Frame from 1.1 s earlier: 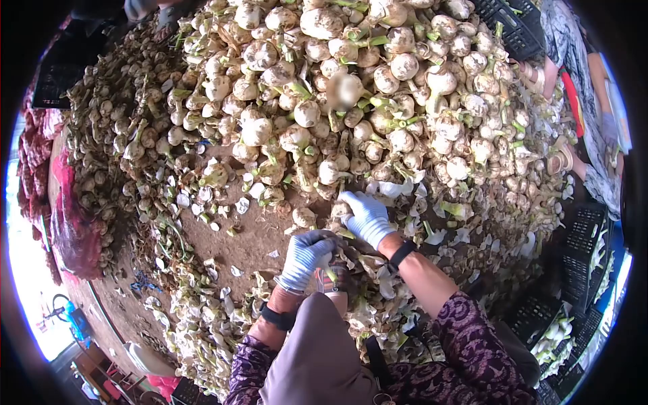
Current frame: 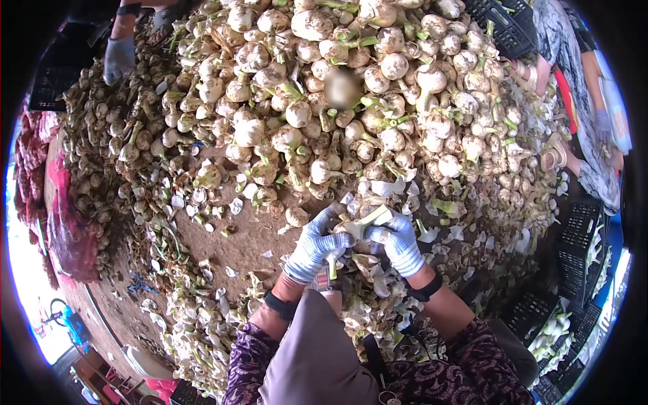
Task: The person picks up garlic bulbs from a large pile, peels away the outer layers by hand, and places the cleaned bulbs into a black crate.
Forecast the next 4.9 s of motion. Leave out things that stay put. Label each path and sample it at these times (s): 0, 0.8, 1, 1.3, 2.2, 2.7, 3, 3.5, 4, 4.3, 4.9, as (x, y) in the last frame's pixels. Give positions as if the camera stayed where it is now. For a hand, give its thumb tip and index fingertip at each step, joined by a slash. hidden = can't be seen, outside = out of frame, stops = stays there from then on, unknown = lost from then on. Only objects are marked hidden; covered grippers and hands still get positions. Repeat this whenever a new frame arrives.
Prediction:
garlic bulb with thick pale stalk: (355, 229) (359, 229) (357, 227) (355, 221) (362, 241) (365, 242) (374, 219) (385, 212) (382, 228) (560, 238) hidden
small peeled garlic with green stem: (334, 254) (336, 254) (337, 249) (342, 254) (337, 249) (336, 249) (352, 281) (364, 268) (376, 254) (550, 246) hidden
small brownish garlic bulb: (297, 217) (297, 217) (297, 217) (297, 217) (297, 217) (297, 217) (297, 217) (297, 217) (322, 215) (338, 213) (374, 210)
left hand: (352, 239)/(345, 208) (355, 236)/(349, 209) (350, 228)/(352, 210) (359, 236)/(346, 209) (347, 228)/(352, 225) (353, 231)/(357, 229) (371, 267)/(375, 261) (363, 242)/(349, 220) (378, 220)/(377, 200) (303, 215)/(298, 187) (362, 205)/(368, 203)
right hand: (371, 226)/(367, 220) (374, 229)/(367, 220) (371, 231)/(368, 224) (374, 226)/(371, 217) (383, 224)/(377, 217) (380, 231)/(374, 226) (391, 204)/(387, 201) (404, 202)/(395, 204) (388, 240)/(386, 231) (559, 243)/(557, 241) (393, 251)/(402, 222)

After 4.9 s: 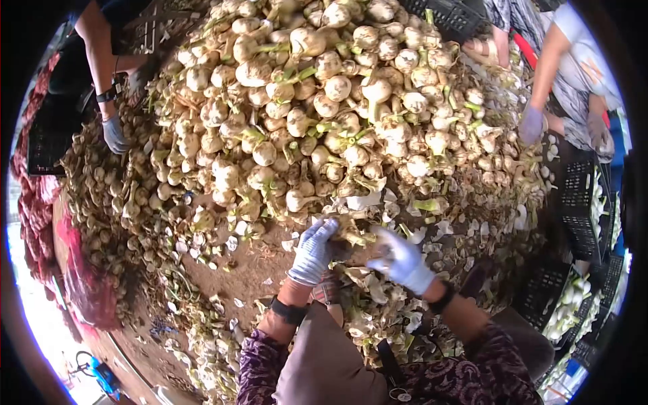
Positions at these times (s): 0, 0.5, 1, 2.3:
small brownish garlic bulb: (341, 227) (325, 238) (315, 246) (316, 243)
left hand: (332, 224)/(339, 220) (330, 252)/(320, 224) (333, 258)/(316, 235) (332, 257)/(318, 233)
right hand: (371, 260)/(375, 231) (355, 228)/(353, 225) (378, 215)/(380, 213) (344, 242)/(346, 227)

